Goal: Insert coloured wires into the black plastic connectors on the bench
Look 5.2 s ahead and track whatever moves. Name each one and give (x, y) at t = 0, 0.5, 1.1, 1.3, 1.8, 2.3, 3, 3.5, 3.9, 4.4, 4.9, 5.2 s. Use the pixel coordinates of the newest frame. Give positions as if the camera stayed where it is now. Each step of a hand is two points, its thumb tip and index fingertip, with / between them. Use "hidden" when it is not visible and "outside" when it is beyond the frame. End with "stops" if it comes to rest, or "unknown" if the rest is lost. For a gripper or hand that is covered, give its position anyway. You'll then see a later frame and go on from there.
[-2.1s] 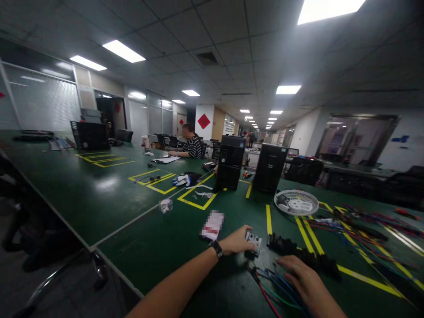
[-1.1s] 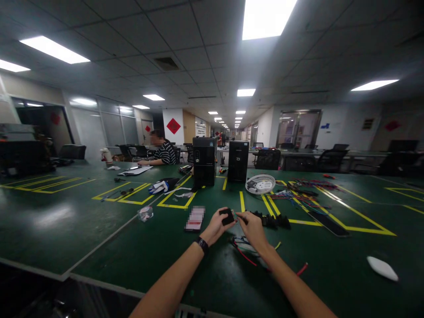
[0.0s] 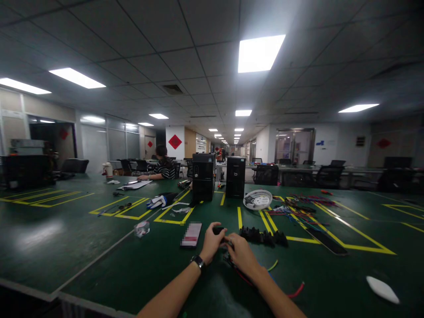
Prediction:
black plastic connector: (219, 231) (218, 231) (212, 221) (215, 234) (224, 222) (221, 226) (217, 231) stops
black plastic connector: (244, 233) (244, 233) (244, 233) (244, 233) (244, 233) (238, 224) (231, 235) (231, 235) (231, 233) (231, 232) (228, 225) (222, 210)
green wire with yellow tip: (268, 269) (255, 259) (240, 230) (247, 272) (247, 272) (264, 271) (258, 271) (255, 269) (255, 269) (254, 273) (253, 276) (253, 276)
left hand: (227, 228)/(221, 224) (223, 223)/(221, 224) (216, 219)/(213, 218) (218, 223)/(217, 224) (230, 223)/(231, 219) (244, 233)/(240, 223) (240, 246)/(234, 229) (238, 242)/(229, 222) (239, 240)/(234, 228) (235, 232)/(234, 228) (222, 214)/(224, 215) (217, 202)/(221, 204)
right hand: (229, 244)/(222, 241) (231, 237)/(228, 244) (243, 230)/(241, 231) (254, 232)/(252, 235) (243, 257)/(243, 255) (251, 233)/(250, 234) (238, 236)/(237, 234) (240, 236)/(239, 234) (240, 234)/(241, 234) (239, 238)/(236, 238) (243, 231)/(234, 226) (245, 238)/(242, 238)

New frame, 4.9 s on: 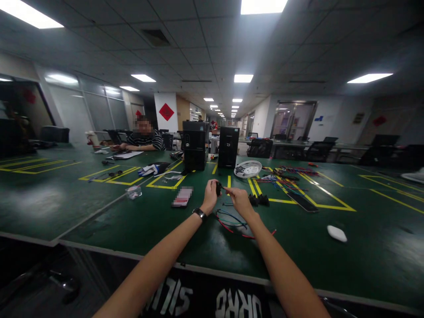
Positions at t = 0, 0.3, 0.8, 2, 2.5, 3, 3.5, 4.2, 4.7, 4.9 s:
black plastic connector: (217, 188) (213, 176) (224, 194) hidden hidden hidden hidden hidden hidden hidden
black plastic connector: hidden hidden (242, 197) (213, 191) (218, 194) stops
left hand: (212, 178)/(214, 180) (208, 169)/(211, 171) (226, 187)/(225, 188) (210, 185)/(214, 182) (217, 189)/(222, 186) (217, 188)/(222, 186) (218, 189)/(222, 186) (221, 190)/(224, 189) (217, 185)/(220, 188) (221, 188)/(225, 190)
right hand: (231, 193)/(223, 189) (232, 199)/(229, 199) (243, 200)/(240, 191) (223, 199)/(222, 196) (227, 194)/(226, 190) (228, 195)/(225, 192) (229, 193)/(226, 191) (227, 195)/(224, 191) (224, 195)/(221, 191) (228, 196)/(226, 193)

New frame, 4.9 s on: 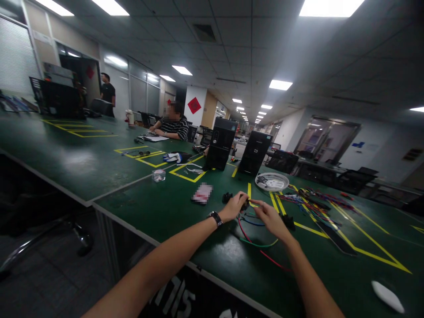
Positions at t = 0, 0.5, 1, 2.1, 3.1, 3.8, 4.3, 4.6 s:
black plastic connector: (244, 203) (234, 189) hidden hidden (256, 209) stops
black plastic connector: hidden (274, 217) (261, 202) (249, 201) (239, 195) (243, 201) stops
blue wire: hidden (249, 221) (249, 221) hidden (248, 206) (252, 209) stops
left hand: (248, 196)/(250, 200) (224, 180)/(228, 181) (235, 186)/(236, 187) (248, 196)/(252, 199) (238, 191)/(241, 188) (244, 197)/(246, 194) (247, 200)/(248, 195) (247, 195)/(249, 196)
right hand: (254, 208)/(250, 202) (248, 207)/(247, 207) (259, 208)/(264, 197) (249, 207)/(252, 191) (248, 207)/(248, 212) (253, 207)/(252, 201) (254, 208)/(252, 200) (251, 209)/(248, 200)

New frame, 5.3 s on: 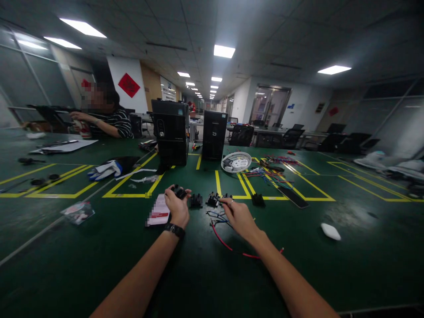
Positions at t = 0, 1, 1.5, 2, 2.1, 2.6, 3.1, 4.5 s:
black plastic connector: (179, 192) (241, 196) stops
black plastic connector: (258, 201) (256, 198) (222, 204) (198, 191) (199, 192) (189, 188) (194, 192) (207, 200)
red wire: (238, 254) (238, 254) (238, 254) (230, 263) (229, 261) (219, 258) (243, 232) (257, 226)
blue wire: (221, 215) (232, 217) stops
left hand: (170, 188)/(176, 186) (222, 209)/(228, 209) (218, 196)/(223, 196) (193, 184)/(198, 183) (196, 184)/(200, 184) (185, 182)/(189, 180) (193, 186)/(195, 183) (206, 194)/(212, 192)
right hand: (221, 206)/(215, 201) (254, 200)/(253, 189) (220, 210)/(217, 192) (208, 236)/(209, 227) (211, 234)/(209, 228) (218, 244)/(211, 231) (216, 238)/(209, 236) (225, 214)/(216, 196)

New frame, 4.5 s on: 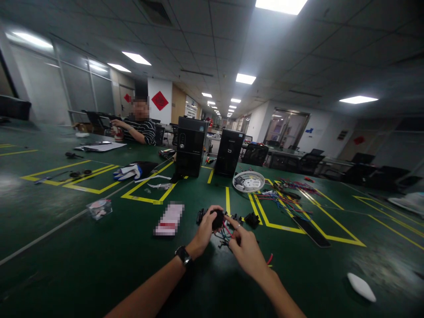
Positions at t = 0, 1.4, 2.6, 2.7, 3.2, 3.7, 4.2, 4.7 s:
black plastic connector: (201, 216) (201, 216) (224, 215) (225, 215) (220, 217) (207, 214) (201, 218) (205, 230)
black plastic connector: (217, 219) (235, 228) hidden hidden hidden (266, 231) stops
red wire: (268, 260) (240, 278) (240, 278) (240, 278) (240, 278) (244, 274) (249, 257) (256, 256)
left hand: (216, 212)/(222, 211) (228, 215)/(233, 216) (227, 216)/(227, 210) (228, 216)/(228, 209) (223, 210)/(223, 199) (209, 223)/(210, 209) (210, 226)/(202, 210) (213, 233)/(210, 223)
right hand: (234, 239)/(226, 217) (237, 234)/(235, 215) (256, 230)/(251, 215) (250, 226)/(246, 210) (238, 221)/(234, 212) (215, 272)/(215, 270) (218, 259)/(213, 259) (220, 252)/(219, 253)

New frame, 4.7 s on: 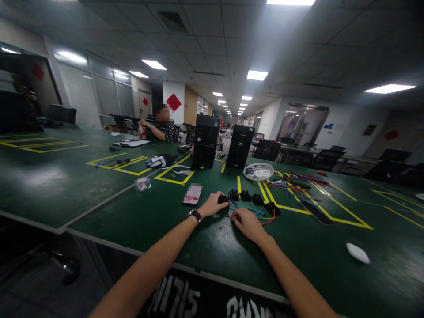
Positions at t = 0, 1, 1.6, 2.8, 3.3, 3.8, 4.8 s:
black plastic connector: (223, 201) (225, 200) (228, 202) (212, 190) (219, 192) (219, 193) (221, 196)
red wire: (264, 223) (264, 227) (265, 226) (249, 204) (256, 252) stops
left hand: (228, 204)/(225, 198) (231, 209)/(227, 194) (233, 205)/(232, 198) (208, 181)/(212, 183) (220, 181)/(220, 186) (237, 198)/(236, 190) (244, 212)/(239, 198)
right hand: (234, 218)/(233, 219) (236, 210)/(232, 207) (236, 209)/(232, 207) (246, 201)/(242, 209) (239, 220)/(239, 223) (246, 205)/(244, 206) (243, 206)/(244, 209)

